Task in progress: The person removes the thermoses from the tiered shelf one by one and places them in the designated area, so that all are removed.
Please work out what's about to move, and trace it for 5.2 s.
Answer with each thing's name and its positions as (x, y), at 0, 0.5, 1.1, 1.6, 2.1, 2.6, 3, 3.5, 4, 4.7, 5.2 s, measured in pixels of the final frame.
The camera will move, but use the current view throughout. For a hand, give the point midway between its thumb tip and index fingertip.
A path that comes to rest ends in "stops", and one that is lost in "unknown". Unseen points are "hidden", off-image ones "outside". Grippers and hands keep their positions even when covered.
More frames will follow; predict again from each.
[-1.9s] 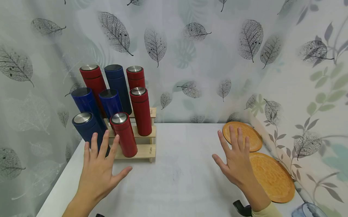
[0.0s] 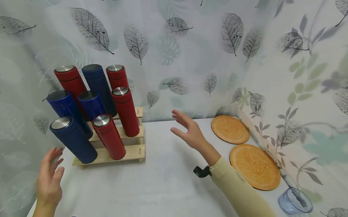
left hand: (60, 156) (68, 156) (78, 159) (83, 158) stops
right hand: (174, 120) (176, 121) (174, 122) (165, 119) (159, 120) (156, 119) (149, 115) (140, 114) (131, 119) stops

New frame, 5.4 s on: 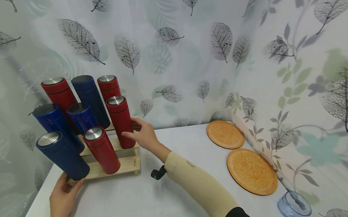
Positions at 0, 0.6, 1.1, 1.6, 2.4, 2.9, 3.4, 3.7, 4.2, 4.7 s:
red thermos with steel lid: (121, 122) (131, 118) (139, 113) (144, 113) (152, 114) (153, 118) (154, 122) stops
right hand: (125, 126) (135, 122) (142, 118) (147, 116) (155, 117) (156, 121) (158, 124) stops

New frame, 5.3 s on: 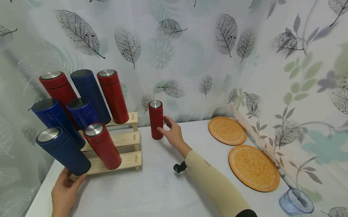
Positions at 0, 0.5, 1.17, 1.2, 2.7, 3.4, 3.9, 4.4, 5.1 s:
right hand: (162, 122) (162, 119) (146, 121) (145, 121) (115, 140) (114, 139) (110, 142) (106, 147) (106, 147)

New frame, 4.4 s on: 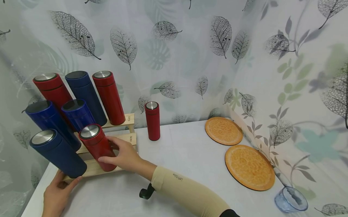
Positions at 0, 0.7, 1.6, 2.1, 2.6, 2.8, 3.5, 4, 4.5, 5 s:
red thermos with steel lid: (99, 148) (99, 148) (111, 143) (115, 143) (121, 142) (124, 141) (132, 140) (138, 136) (148, 133) (152, 129)
right hand: (102, 148) (102, 148) (114, 143) (118, 142) (123, 142) (125, 141) (133, 140) (140, 137) (149, 134) (154, 129)

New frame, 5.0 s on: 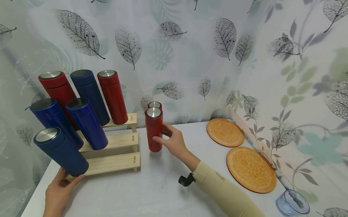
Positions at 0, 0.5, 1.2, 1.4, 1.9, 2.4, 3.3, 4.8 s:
red thermos with steel lid: (154, 129) (160, 126) (166, 122) (167, 122) (171, 120) (173, 117) (174, 119) (174, 121)
right hand: (156, 129) (162, 126) (169, 122) (170, 122) (174, 119) (175, 117) (176, 118) (179, 120)

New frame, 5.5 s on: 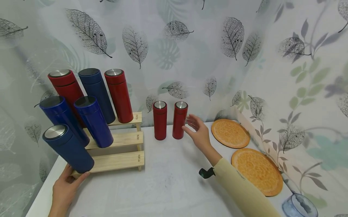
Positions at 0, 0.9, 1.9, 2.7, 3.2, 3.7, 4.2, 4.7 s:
right hand: (187, 121) (175, 119) (161, 116) (148, 111) (141, 108) (136, 106) (131, 105) (125, 103)

